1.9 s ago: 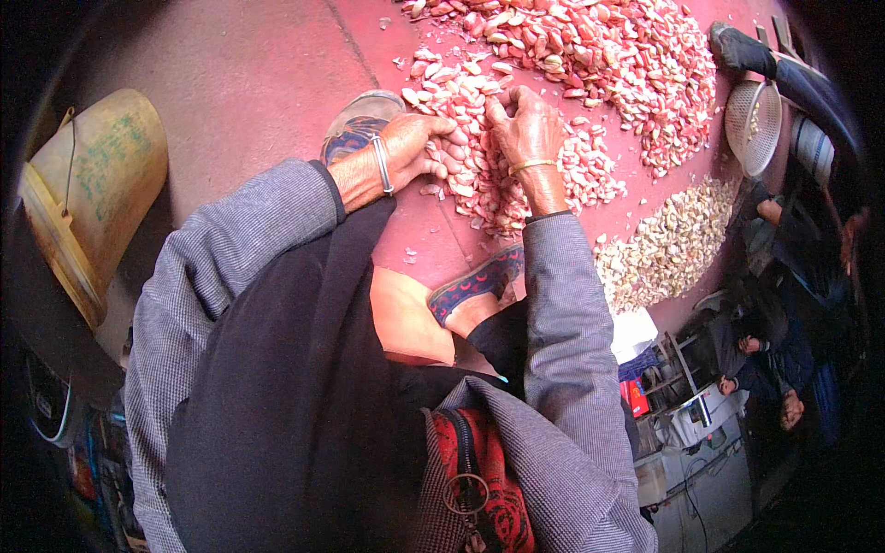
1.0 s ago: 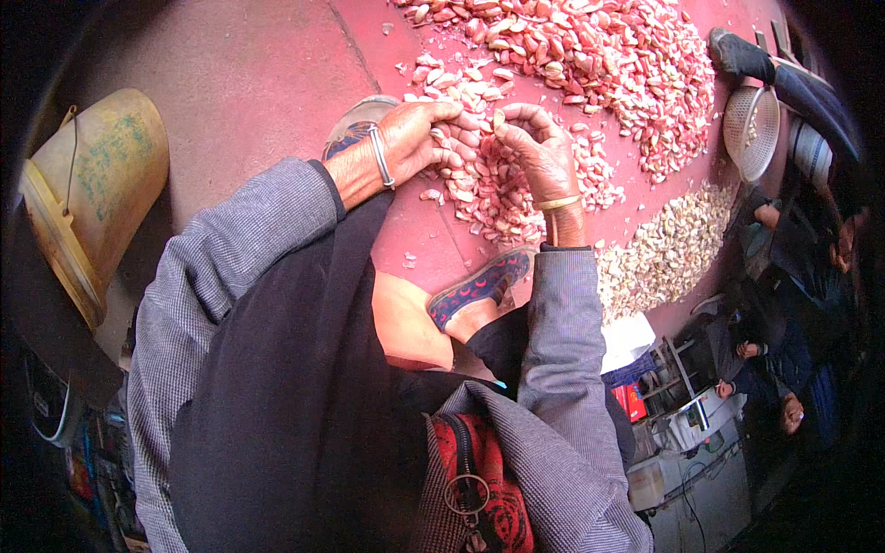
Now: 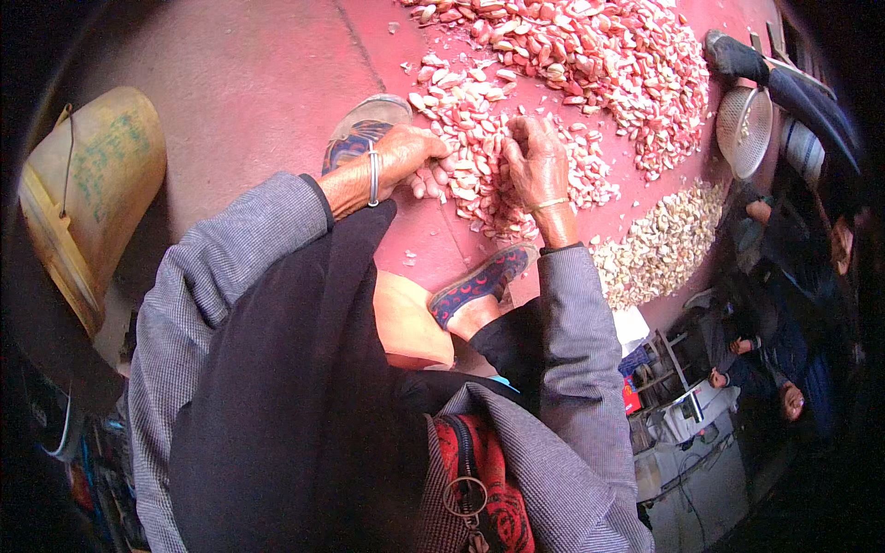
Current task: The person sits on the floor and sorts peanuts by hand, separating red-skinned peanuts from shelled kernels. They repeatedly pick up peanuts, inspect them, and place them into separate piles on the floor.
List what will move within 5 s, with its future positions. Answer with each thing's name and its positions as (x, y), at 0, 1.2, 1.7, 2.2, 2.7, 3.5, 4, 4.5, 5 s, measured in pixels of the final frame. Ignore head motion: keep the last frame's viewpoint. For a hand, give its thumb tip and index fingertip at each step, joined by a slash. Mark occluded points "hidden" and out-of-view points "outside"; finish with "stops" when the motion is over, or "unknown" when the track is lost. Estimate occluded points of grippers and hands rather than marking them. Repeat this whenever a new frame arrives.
handful of pink garlic cloves: (427, 171) (413, 150) (429, 182) (435, 189) (437, 187) (446, 174) (444, 150) (443, 184) (440, 184)
left hand: (449, 146)/(448, 167) (433, 115)/(445, 127) (454, 169)/(461, 183) (462, 171)/(460, 194) (462, 170)/(463, 193) (466, 148)/(468, 174) (461, 119)/(474, 137) (466, 168)/(465, 188) (461, 169)/(464, 188)
right hand: (509, 136)/(515, 129) (437, 134)/(436, 123) (431, 105)/(418, 67) (481, 60)/(480, 24) (488, 78)/(479, 43) (466, 32)/(478, 33) (504, 108)/(504, 100) (513, 131)/(503, 118) (497, 75)/(483, 41)

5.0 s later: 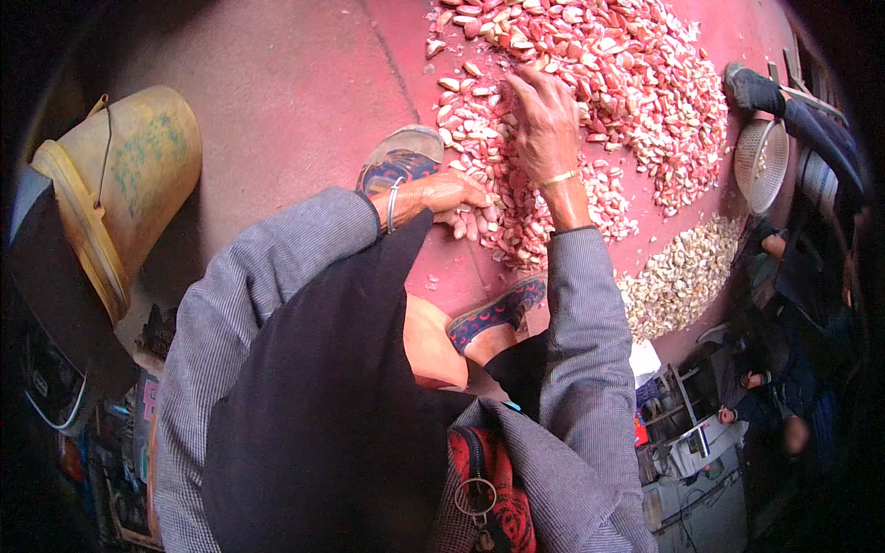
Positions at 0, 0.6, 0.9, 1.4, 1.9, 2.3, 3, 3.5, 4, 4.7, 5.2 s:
handful of pink garlic cloves: (466, 213) (461, 212) (458, 213) (488, 177) (483, 191) (463, 205) stops
left hand: (487, 199)/(488, 218) (486, 197)/(485, 215) (485, 197)/(484, 216) (508, 154)/(512, 175) (504, 168)/(509, 189) (486, 186)/(489, 208) (485, 180)/(491, 205) (487, 182)/(492, 204) stops
right hand: (525, 111)/(513, 77) (552, 136)/(553, 124) (553, 151)/(557, 144) (543, 139)/(549, 140) (540, 173)/(543, 170) (557, 148)/(562, 142) (529, 155)/(536, 152) (585, 124)/(591, 110) (573, 142)/(575, 147) (572, 131)/(580, 131) (583, 145)/(583, 145)

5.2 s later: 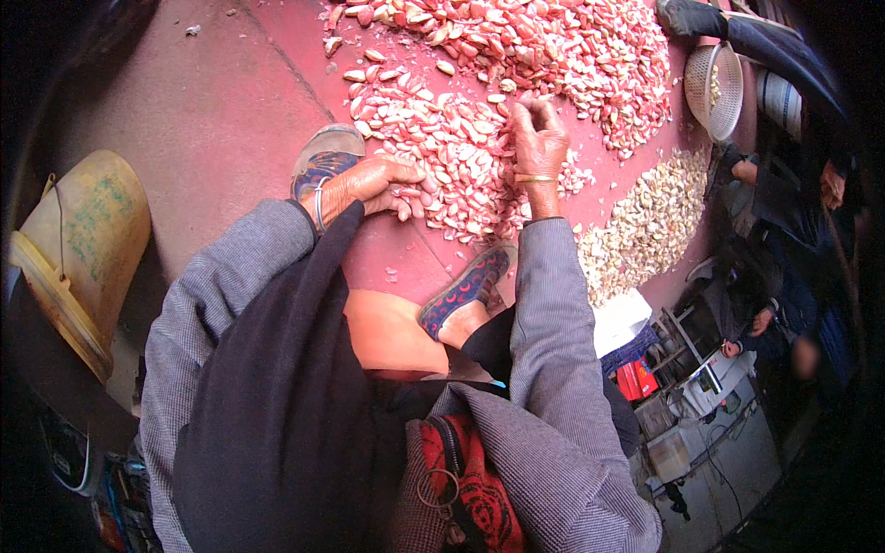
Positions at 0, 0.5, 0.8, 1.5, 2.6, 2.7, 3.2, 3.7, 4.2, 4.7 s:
handful of pink garlic cloves: (404, 192) (408, 181) (429, 157) (410, 181) (412, 189) (410, 186) (395, 184) (393, 181) (408, 181) (421, 146)
left hand: (420, 170)/(429, 188) (425, 156)/(435, 176) (440, 128)/(455, 146) (425, 151)/(434, 168) (429, 159)/(439, 179) (423, 155)/(434, 174) (412, 149)/(419, 168) (415, 151)/(422, 172) (424, 151)/(437, 170) (433, 110)/(452, 130)
right hand: (513, 104)/(514, 104) (504, 102)/(504, 101) (480, 131)/(475, 131) (468, 101)/(467, 81) (509, 107)/(509, 102) (495, 100)/(497, 91) (477, 94)/(487, 87) (475, 94)/(478, 91) (499, 103)/(505, 98) (509, 119)/(497, 124)

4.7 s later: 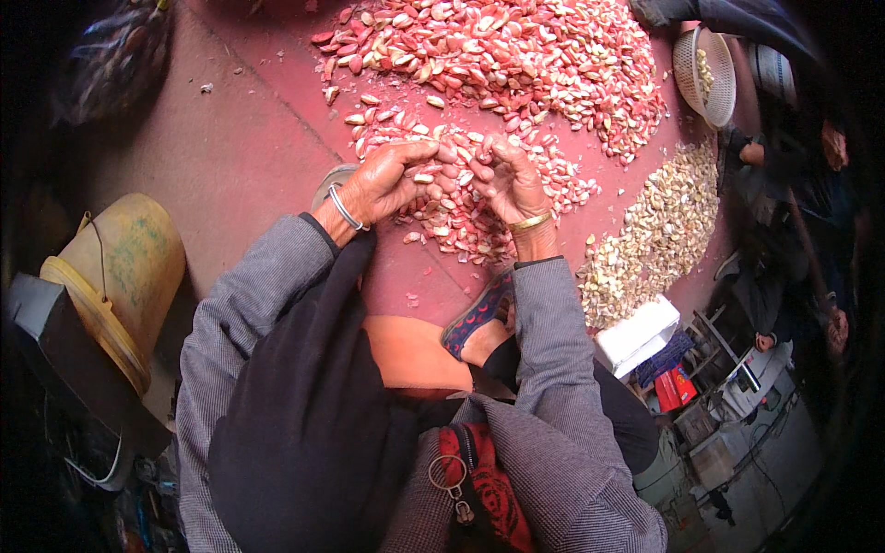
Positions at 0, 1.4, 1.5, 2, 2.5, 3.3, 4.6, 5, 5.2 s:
handful of pink garlic cloves: (423, 177) (422, 166) (414, 161) hidden hidden hidden hidden hidden hidden
left hand: (430, 142)/(449, 159) (411, 125)/(449, 143) (398, 123)/(437, 137) unknown
right hand: (500, 142)/(489, 148) (514, 136)/(490, 140) (507, 142)/(487, 146) (480, 154)/(466, 155) (575, 214)/(571, 212) (515, 166)/(518, 148) (538, 135)/(544, 134) (496, 205)/(500, 195) (527, 141)/(529, 127)

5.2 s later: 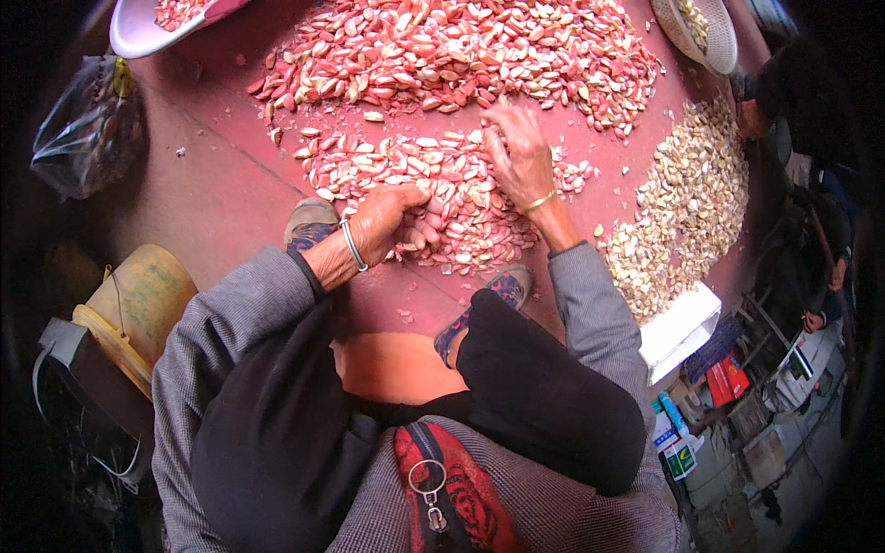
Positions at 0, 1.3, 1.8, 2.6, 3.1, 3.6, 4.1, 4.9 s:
handful of pink garlic cloves: (411, 224) (408, 236) (406, 237) (404, 238) stops
left hand: (423, 191)/(437, 210) (421, 207)/(429, 227) (418, 207)/(426, 227) (417, 207)/(423, 230) stops
right hand: (485, 133)/(485, 118) (586, 159)/(576, 144) (611, 146)/(613, 118) (593, 134)/(586, 120) (576, 135)/(576, 127) (606, 131)/(602, 116) (567, 155)/(554, 143) (586, 133)/(584, 128)

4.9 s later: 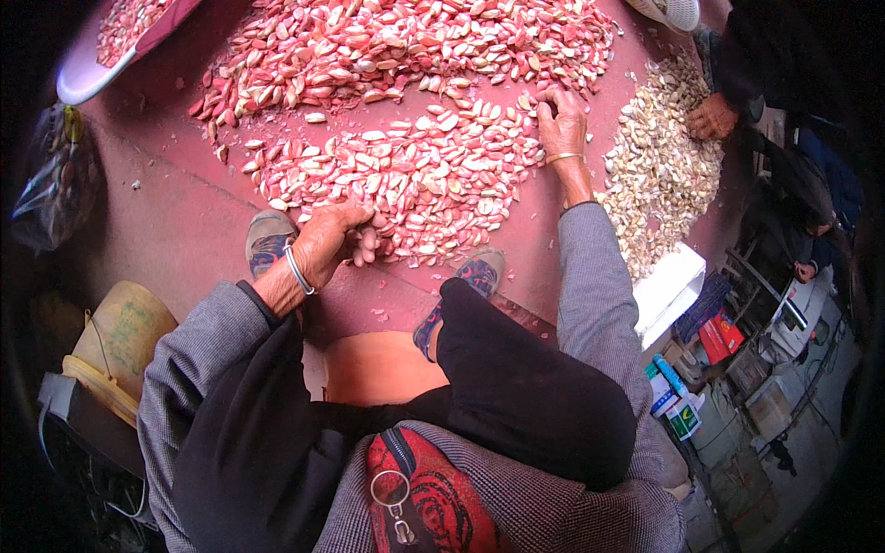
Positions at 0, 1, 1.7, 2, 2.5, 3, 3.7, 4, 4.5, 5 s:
left hand: (368, 205)/(377, 224) (367, 201)/(379, 221) (368, 202)/(382, 217) (369, 215)/(382, 217) (362, 187)/(385, 207) (364, 198)/(382, 214) (365, 201)/(378, 218) (366, 201)/(378, 219) (366, 202)/(379, 218) (366, 196)/(383, 212)
right hand: (544, 104)/(541, 99) (502, 122)/(508, 119) (502, 83)/(508, 77) (495, 84)/(505, 77) (396, 190)/(394, 176) (440, 133)/(439, 104) (523, 76)/(537, 80) (514, 87)/(520, 85) (481, 94)/(484, 88) (463, 115)/(465, 106)

